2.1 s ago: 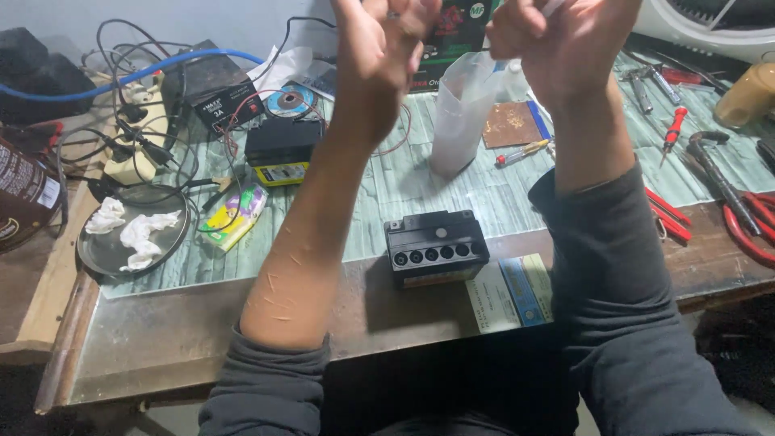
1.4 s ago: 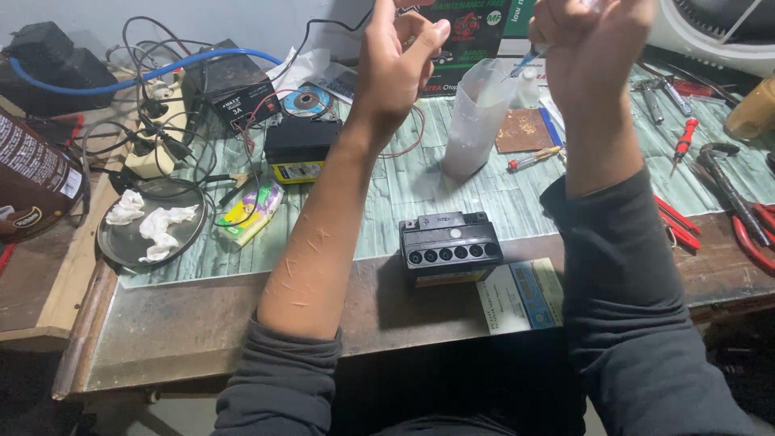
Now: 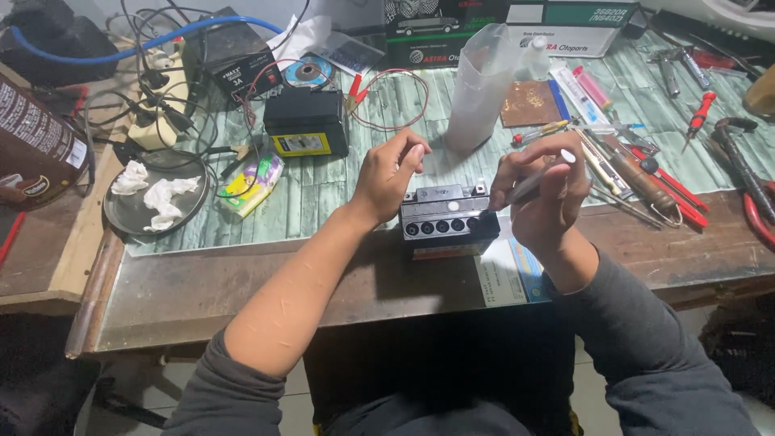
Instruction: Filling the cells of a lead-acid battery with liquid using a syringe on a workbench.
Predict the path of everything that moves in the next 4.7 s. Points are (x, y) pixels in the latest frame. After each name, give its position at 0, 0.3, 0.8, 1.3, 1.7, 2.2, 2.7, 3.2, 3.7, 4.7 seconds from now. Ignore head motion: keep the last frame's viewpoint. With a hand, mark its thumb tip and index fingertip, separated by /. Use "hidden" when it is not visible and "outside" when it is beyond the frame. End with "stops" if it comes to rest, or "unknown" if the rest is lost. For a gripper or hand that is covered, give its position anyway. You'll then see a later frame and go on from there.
clear plastic syringe with blue needle hub: (530, 183) (520, 180) (494, 190) (488, 200) (484, 196) (487, 188) (492, 182) (496, 178) (417, 125) (508, 36)
left hand: (417, 146)/(427, 156) (428, 147)/(430, 150) (479, 214)/(476, 198) (481, 224)/(483, 212) (479, 217)/(475, 214) (479, 215)/(479, 215) (485, 221)/(477, 213) (481, 218)/(478, 215) (452, 164)/(445, 135) (430, 159)/(431, 127)
right hand: (578, 176)/(524, 159) (563, 171)/(513, 153) (488, 204)/(490, 185) (511, 187)/(536, 183) (520, 163)/(536, 168) (510, 158)/(519, 164) (517, 149)/(521, 158) (526, 147)/(526, 120) (439, 130)/(418, 129) outside

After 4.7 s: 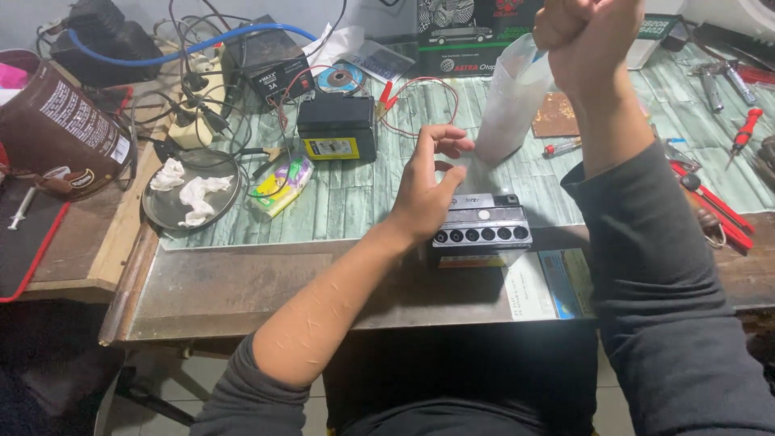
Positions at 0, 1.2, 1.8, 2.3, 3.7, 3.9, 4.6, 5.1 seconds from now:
clear plastic syringe with blue needle hub: (545, 50) hidden (452, 196) (451, 194) (443, 209) stops
left hand: (459, 170)/(461, 139) (418, 131)/(418, 131) (452, 219)/(444, 215) (450, 214)/(442, 210) (443, 203)/(452, 213) (449, 204)/(456, 216) (449, 206)/(458, 220) (448, 217)/(460, 218)

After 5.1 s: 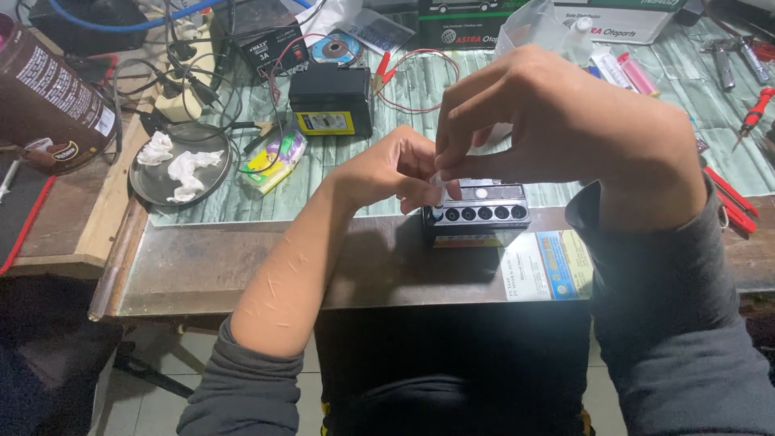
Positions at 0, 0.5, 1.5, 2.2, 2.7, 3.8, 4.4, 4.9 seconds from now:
left hand: (441, 197)/(454, 197) (436, 189)/(437, 190) (440, 192)/(454, 177) (437, 189)/(474, 164) (438, 190)/(459, 181) (431, 196)/(442, 184) (439, 191)/(459, 177) (435, 191)/(462, 179)
right hand: (441, 177)/(449, 170) (431, 190)/(448, 176) (430, 172)/(453, 167) (436, 153)/(461, 150) (440, 146)/(470, 137) (429, 173)/(443, 142) (428, 161)/(442, 159) (426, 148)/(443, 127)

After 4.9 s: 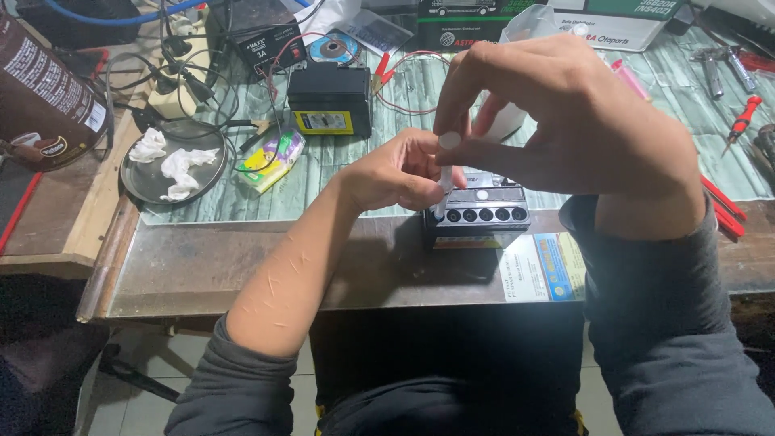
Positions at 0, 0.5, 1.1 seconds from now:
left hand: (440, 192)/(465, 180) (440, 192)/(477, 169) (441, 199)/(428, 191)
right hand: (436, 148)/(454, 126) (444, 159)/(467, 151) (436, 197)/(456, 157)

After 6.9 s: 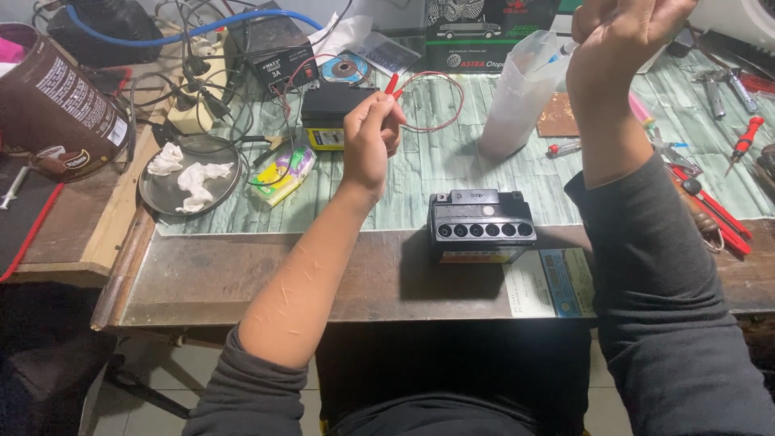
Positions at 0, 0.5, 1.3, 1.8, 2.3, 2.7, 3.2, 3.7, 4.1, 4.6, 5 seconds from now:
clear plastic syringe with blue needle hub: (573, 46) (587, 77) (614, 138) (561, 173) (545, 188) (525, 199) (509, 210) (495, 218) (486, 224) stops
left hand: (388, 102)/(399, 126) (396, 108)/(411, 133) (441, 151)/(425, 166) (432, 156)/(417, 171) (433, 160)/(417, 173) (440, 142)/(427, 159) (528, 222)/(515, 195) (499, 206)/(499, 189) (500, 197)/(486, 183) (524, 191)/(542, 154) (515, 177)/(547, 140)

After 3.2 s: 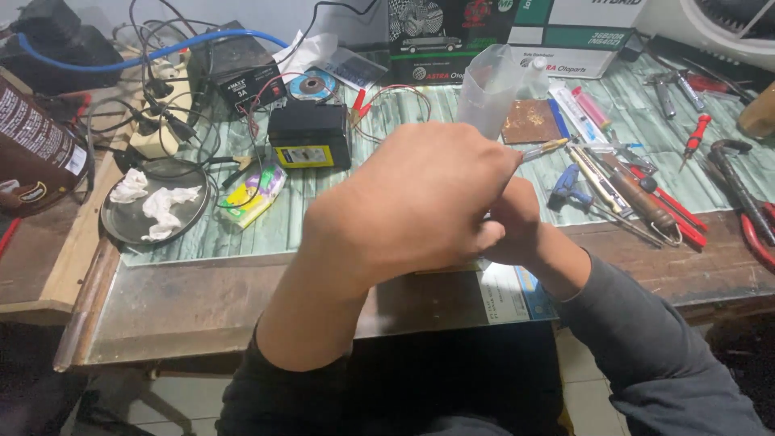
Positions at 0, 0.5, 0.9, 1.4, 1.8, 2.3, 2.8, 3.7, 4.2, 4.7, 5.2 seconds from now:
clear plastic syringe with blue needle hub: (473, 217) (462, 225) (454, 232) (455, 230) (454, 230) (453, 229) (454, 227) (454, 224) (454, 225) (560, 114) outside
left hand: (492, 228)/(478, 202) (464, 213)/(463, 197) (465, 205)/(450, 193) (486, 198)/(498, 162) (476, 185)/(501, 150) (474, 161)/(507, 139) (467, 165)/(541, 108) (476, 164)/(572, 38) (493, 124)/(577, 45) (526, 173)/(571, 99) (360, 35)/(350, 20)
right hand: (469, 209)/(467, 189) (480, 216)/(470, 176) (474, 214)/(465, 198) (470, 216)/(457, 187) (465, 210)/(454, 190) (461, 209)/(455, 187) (465, 217)/(464, 181) (459, 208)/(455, 206) (460, 208)/(460, 209) (505, 191)/(517, 202) outside

